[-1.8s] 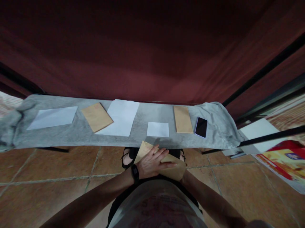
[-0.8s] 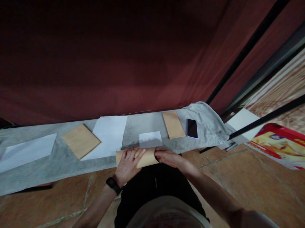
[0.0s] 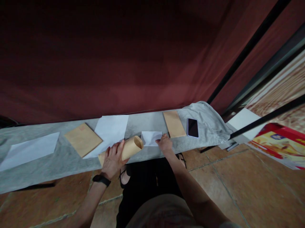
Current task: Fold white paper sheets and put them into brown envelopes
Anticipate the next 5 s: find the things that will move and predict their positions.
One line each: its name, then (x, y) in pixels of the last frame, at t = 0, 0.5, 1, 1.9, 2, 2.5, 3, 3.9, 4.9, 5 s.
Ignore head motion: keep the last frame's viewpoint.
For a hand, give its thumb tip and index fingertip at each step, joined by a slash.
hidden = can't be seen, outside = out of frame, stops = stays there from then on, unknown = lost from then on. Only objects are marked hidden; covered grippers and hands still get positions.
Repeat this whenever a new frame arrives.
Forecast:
brown envelope: (122, 151) (121, 153) (123, 154) (139, 150) (139, 149) (142, 147) (151, 131) (147, 133) stops
folded white paper: (152, 139) (156, 136) (152, 144) (153, 144) (154, 144) (159, 144) hidden hidden hidden hidden
left hand: (126, 156)/(123, 141) (127, 158)/(122, 142) (132, 159)/(126, 142) (144, 159)/(141, 140) (145, 158)/(143, 139) (146, 155)/(147, 138) (152, 145)/(152, 144) (141, 142)/(139, 136) (154, 141)/(155, 134) (154, 145)/(156, 137)
right hand: (158, 141)/(164, 136) (163, 138)/(163, 136) (163, 143)/(161, 148) (153, 148)/(151, 151) (153, 148)/(151, 151) (158, 147)/(158, 144) (158, 141)/(157, 139) (156, 149)/(151, 145) (157, 147)/(152, 144) (157, 146)/(153, 145)

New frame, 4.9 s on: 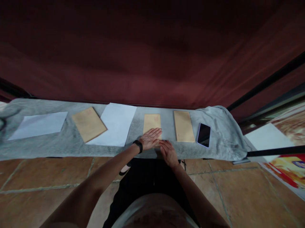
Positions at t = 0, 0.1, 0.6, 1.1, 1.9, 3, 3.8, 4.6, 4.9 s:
left hand: (158, 141)/(161, 133) (158, 145)/(161, 137) (155, 162)/(158, 148) (155, 162)/(160, 147) (152, 154)/(155, 147) (148, 148)/(152, 143) (149, 150)/(153, 146) (152, 158)/(152, 145) (153, 158)/(152, 145)
right hand: (161, 149)/(156, 145) (161, 148)/(157, 145) (153, 140)/(149, 134) (149, 126)/(148, 120) (155, 144)/(150, 143) (160, 146)/(158, 145) (160, 145)/(160, 145) (154, 154)/(155, 144) (155, 154)/(155, 145)

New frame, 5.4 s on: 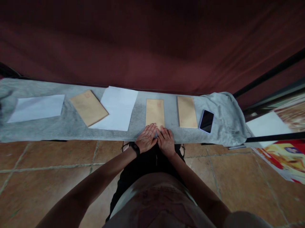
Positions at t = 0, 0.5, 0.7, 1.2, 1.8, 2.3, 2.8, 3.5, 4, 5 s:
left hand: (157, 139)/(157, 128) (162, 123)/(162, 114) (164, 115)/(163, 107) (164, 111)/(162, 103) (159, 135)/(160, 124) (156, 143)/(156, 130) (154, 141)/(156, 130) (155, 143)/(157, 131) (156, 144)/(158, 131) (155, 142)/(159, 131)
right hand: (158, 138)/(157, 130) (157, 138)/(157, 129) (157, 137)/(157, 128) (157, 137)/(157, 128) (157, 138)/(157, 130) (162, 137)/(161, 129) (154, 138)/(156, 128) (157, 133)/(156, 125) (155, 117)/(154, 110) (150, 108)/(152, 101)

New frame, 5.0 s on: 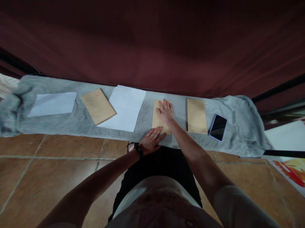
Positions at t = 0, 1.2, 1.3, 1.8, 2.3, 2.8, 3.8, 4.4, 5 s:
left hand: (161, 146)/(166, 134) (160, 147)/(164, 134) (159, 146)/(164, 133) (160, 146)/(163, 133) (164, 135)/(164, 125) (171, 116)/(171, 107) (169, 120)/(172, 113) (166, 137)/(167, 126) (160, 146)/(162, 132)
right hand: (158, 109)/(160, 102) (161, 143)/(163, 132) (161, 143)/(163, 132) (161, 143)/(163, 133) (161, 142)/(162, 133) (160, 142)/(161, 132) (160, 142)/(161, 132) (160, 142)/(162, 135) (162, 143)/(164, 133)

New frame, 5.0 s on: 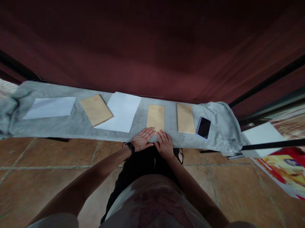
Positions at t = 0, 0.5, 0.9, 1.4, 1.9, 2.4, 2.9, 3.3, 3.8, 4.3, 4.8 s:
brown envelope: (155, 118) (155, 119) (156, 120) (156, 120) (156, 119) (163, 113) (156, 119) stops
right hand: (155, 142)/(157, 133) (158, 143)/(161, 134) (153, 143)/(155, 134) (154, 141)/(154, 134) (155, 140)/(154, 133) (164, 128)/(160, 129) (160, 134)/(156, 136) (157, 140)/(157, 132) stops

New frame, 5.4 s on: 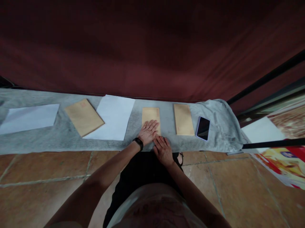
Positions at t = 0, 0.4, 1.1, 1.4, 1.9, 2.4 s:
left hand: (157, 132)/(159, 124) (154, 139)/(157, 130) (152, 151)/(157, 141) (152, 151)/(156, 140) stops
right hand: (154, 147)/(153, 139) (157, 148)/(156, 139) (159, 147)/(157, 140) (155, 147)/(154, 138) (158, 147)/(156, 139) (151, 132)/(150, 125)

